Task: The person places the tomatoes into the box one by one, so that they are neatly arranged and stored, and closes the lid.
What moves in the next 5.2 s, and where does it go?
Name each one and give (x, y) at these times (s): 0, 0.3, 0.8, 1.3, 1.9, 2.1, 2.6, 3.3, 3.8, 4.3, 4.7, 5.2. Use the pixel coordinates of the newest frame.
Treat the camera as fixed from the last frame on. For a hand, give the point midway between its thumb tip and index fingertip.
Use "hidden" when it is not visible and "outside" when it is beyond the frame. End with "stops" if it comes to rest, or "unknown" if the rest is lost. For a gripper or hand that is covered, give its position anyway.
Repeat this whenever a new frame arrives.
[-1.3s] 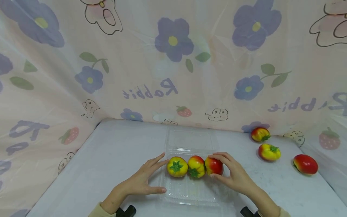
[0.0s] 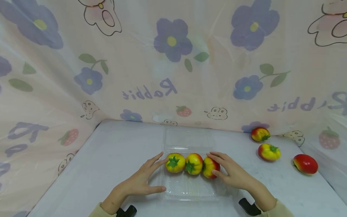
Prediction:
red and yellow tomato: (269, 153) (269, 153) (269, 153) (269, 153) (269, 153) (269, 153) (269, 152) (269, 152) (269, 152) (269, 153) (267, 153) (262, 150)
right hand: (212, 165) (211, 164) (223, 162) (238, 158) (253, 154) (256, 152) (262, 151) (266, 150) (268, 150) (269, 149) (267, 150) (263, 150)

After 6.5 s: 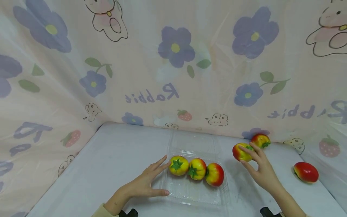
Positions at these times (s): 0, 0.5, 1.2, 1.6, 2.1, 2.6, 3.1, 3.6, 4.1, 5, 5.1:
red and yellow tomato: (243, 153) (234, 153) (216, 155) (205, 161) (196, 168) (188, 176) (182, 182) (178, 184) stops
right hand: (243, 155) (234, 158) (216, 161) (205, 168) (196, 176) (188, 184) (181, 190) (178, 192) (178, 191) (198, 180) (201, 178)

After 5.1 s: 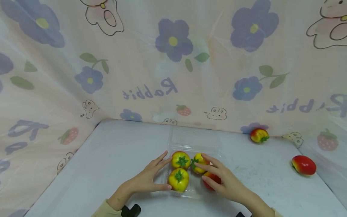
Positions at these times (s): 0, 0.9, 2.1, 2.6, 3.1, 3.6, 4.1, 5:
right hand: (201, 173) (220, 162) (233, 152) (237, 149) (242, 145) (247, 138) (251, 136) (254, 135)

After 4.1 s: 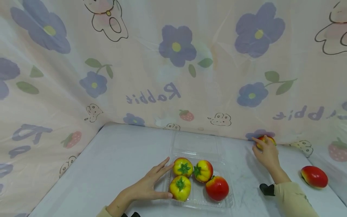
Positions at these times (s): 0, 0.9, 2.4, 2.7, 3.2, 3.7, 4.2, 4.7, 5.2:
red and yellow tomato: (266, 143) (264, 142) (268, 145) (268, 147) (266, 149) (261, 151) (257, 153) (252, 152) (244, 152)
right hand: (257, 144) (260, 142) (266, 143) (266, 145) (262, 149) (258, 154) (255, 156) (250, 157) (243, 157)

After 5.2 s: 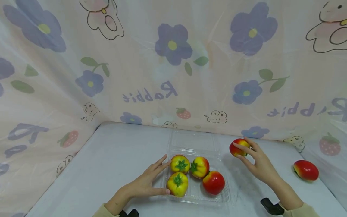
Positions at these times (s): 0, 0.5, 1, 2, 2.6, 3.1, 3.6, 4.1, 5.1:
red and yellow tomato: (240, 148) (232, 150) (225, 152) (209, 164) (201, 174) (198, 183) (197, 185) stops
right hand: (239, 153) (232, 155) (225, 159) (209, 172) (202, 184) (199, 190) (198, 190) (192, 191) (201, 187)

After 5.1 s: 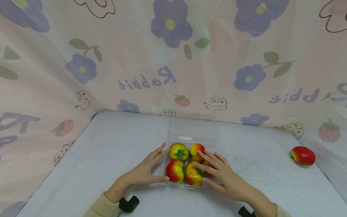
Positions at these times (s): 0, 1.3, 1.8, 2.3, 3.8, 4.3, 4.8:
right hand: (200, 174) (219, 168) (224, 168) (228, 166) (245, 160) (251, 157) (256, 155)

